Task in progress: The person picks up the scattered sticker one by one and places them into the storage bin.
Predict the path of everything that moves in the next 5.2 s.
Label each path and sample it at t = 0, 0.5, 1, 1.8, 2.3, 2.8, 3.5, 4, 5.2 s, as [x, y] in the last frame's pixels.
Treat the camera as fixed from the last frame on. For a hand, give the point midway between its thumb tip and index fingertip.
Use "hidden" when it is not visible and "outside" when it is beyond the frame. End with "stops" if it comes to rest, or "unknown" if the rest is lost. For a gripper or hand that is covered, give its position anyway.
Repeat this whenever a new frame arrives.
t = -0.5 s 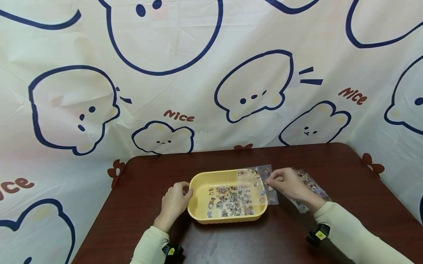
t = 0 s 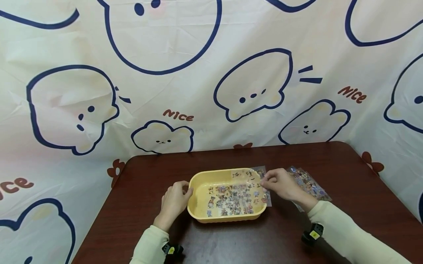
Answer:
clear cartoon sticker sheet: [251, 187] [243, 187] [238, 189] [233, 193] [233, 196] [232, 198] stops
right hand: [257, 184] [250, 184] [244, 185] [237, 190] [235, 192] [236, 191] [236, 188] [238, 186] [248, 182]

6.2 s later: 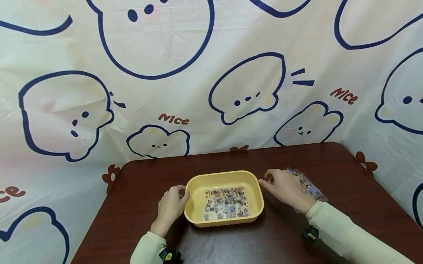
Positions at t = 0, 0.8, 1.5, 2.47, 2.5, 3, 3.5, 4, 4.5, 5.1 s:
right hand: [258, 181] [269, 180] [277, 182] [286, 182] [287, 182] [293, 183] [297, 184] [303, 188] stops

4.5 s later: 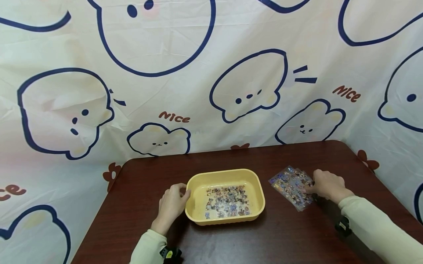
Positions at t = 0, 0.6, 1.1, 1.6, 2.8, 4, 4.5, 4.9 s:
clear cartoon sticker sheet: [298, 187] [299, 187] [297, 185] [297, 183] [298, 177] [291, 172] [285, 172] [279, 177]
right hand: [306, 190] [305, 188] [306, 187] [309, 184] [307, 177] [302, 173] [297, 174] [293, 178]

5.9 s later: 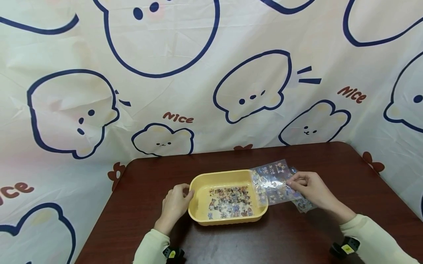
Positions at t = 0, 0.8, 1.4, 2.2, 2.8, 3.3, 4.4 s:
clear cartoon sticker sheet: [272, 183] [262, 187] [252, 191] [241, 194] [238, 195] [235, 197] [236, 200]
right hand: [283, 184] [272, 189] [261, 191] [251, 192] [244, 194] [239, 195] [242, 199]

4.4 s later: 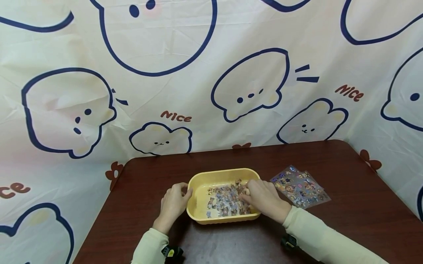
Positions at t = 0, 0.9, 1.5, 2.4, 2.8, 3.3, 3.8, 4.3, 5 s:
right hand: [241, 198] [237, 190] [238, 186] [245, 181] [249, 179] [255, 179] [262, 177] [269, 177] [276, 178]

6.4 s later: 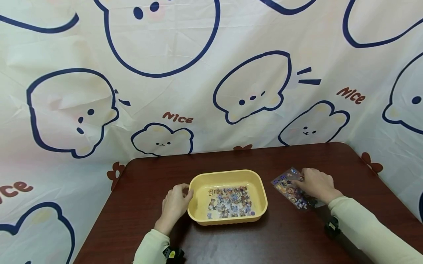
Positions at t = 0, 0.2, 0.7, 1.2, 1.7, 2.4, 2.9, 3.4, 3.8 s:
right hand: [293, 183] [297, 185] [301, 188] [302, 187] [300, 183] [301, 181] [306, 179] stops

